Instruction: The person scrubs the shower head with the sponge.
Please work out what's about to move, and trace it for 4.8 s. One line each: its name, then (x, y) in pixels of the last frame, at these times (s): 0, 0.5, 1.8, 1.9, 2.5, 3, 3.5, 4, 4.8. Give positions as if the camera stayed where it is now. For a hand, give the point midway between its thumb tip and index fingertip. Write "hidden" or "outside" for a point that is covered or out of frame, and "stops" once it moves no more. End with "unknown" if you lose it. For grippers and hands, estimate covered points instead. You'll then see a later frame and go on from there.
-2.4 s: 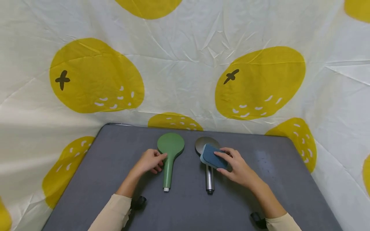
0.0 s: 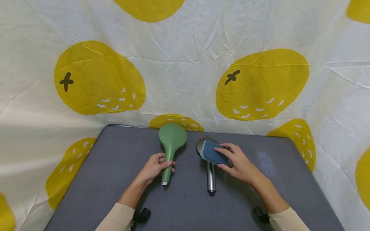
green shower head: (171, 146) (178, 137) (198, 134) (198, 134) (201, 137) (197, 133) (202, 136) stops
blue sponge: (214, 153) (213, 144) (198, 129) (200, 124) (211, 109) (197, 139) (212, 110) (205, 120) (211, 121)
left hand: (175, 162) (182, 156) (199, 152) (199, 152) (202, 154) stops
right hand: (221, 159) (219, 150) (205, 135) (206, 130) (215, 114) (203, 146) (217, 115) (211, 126) (215, 127)

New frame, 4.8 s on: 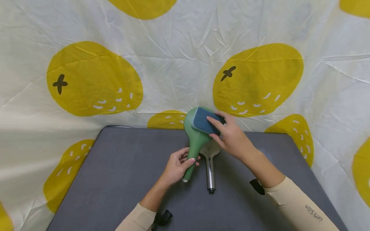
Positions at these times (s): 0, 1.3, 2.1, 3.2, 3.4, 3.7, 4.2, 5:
green shower head: (197, 137) (191, 134) (191, 135) (189, 137) (188, 137) (192, 137) (195, 138) (197, 140)
blue sponge: (208, 122) (201, 137) (210, 112) (202, 130) (206, 124) (209, 114) (214, 108) (197, 130)
left hand: (199, 155) (195, 152) (191, 151) (190, 151) (192, 152) (195, 154) stops
right hand: (212, 128) (207, 144) (217, 117) (207, 138) (211, 130) (215, 120) (219, 112) (204, 137)

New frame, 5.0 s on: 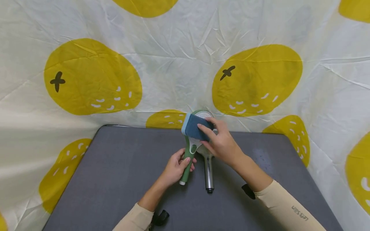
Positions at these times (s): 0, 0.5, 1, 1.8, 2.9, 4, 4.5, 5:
blue sponge: (197, 128) (194, 142) (211, 116) (196, 144) (202, 119) (190, 143) (193, 130) (210, 109)
right hand: (204, 135) (200, 148) (215, 123) (201, 151) (206, 125) (195, 149) (198, 136) (214, 117)

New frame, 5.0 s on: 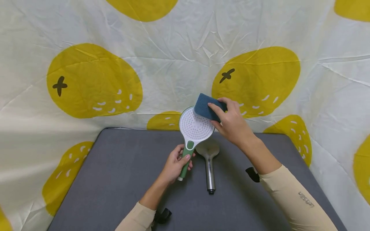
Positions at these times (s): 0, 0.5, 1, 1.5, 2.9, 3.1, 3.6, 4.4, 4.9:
green shower head: (194, 135) (190, 131) (187, 129) (188, 130) (191, 131) (190, 131) (191, 132) (201, 136) (203, 137)
blue sponge: (209, 108) (197, 132) (200, 128) (202, 127) (211, 119) (205, 130) (216, 119) (226, 117) (230, 122)
right hand: (214, 115) (201, 138) (207, 133) (208, 134) (217, 126) (214, 137) (223, 125) (235, 119) (238, 123)

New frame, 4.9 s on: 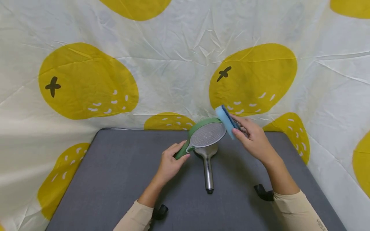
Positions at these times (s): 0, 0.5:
blue sponge: (227, 122) (212, 128)
right hand: (235, 123) (217, 134)

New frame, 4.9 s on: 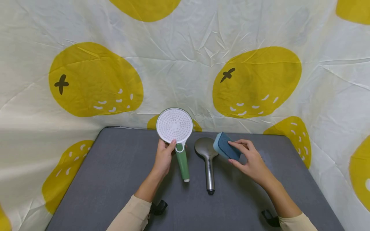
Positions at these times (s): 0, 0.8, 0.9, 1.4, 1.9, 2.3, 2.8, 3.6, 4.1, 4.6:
green shower head: (177, 137) (185, 135) (186, 133) (187, 129) (192, 125) (192, 126) (190, 127) (186, 125) (186, 126) (184, 123)
blue sponge: (227, 148) (226, 143) (225, 142) (217, 136) (206, 129) (202, 133) (200, 152) (196, 147) (193, 147) (198, 162)
left hand: (176, 135) (180, 130) (181, 129) (183, 125) (186, 118) (186, 117) (186, 118) (184, 119) (183, 120) (180, 118)
right hand: (234, 153) (233, 150) (233, 149) (224, 142) (210, 135) (208, 139) (208, 158) (205, 151) (202, 150) (208, 165)

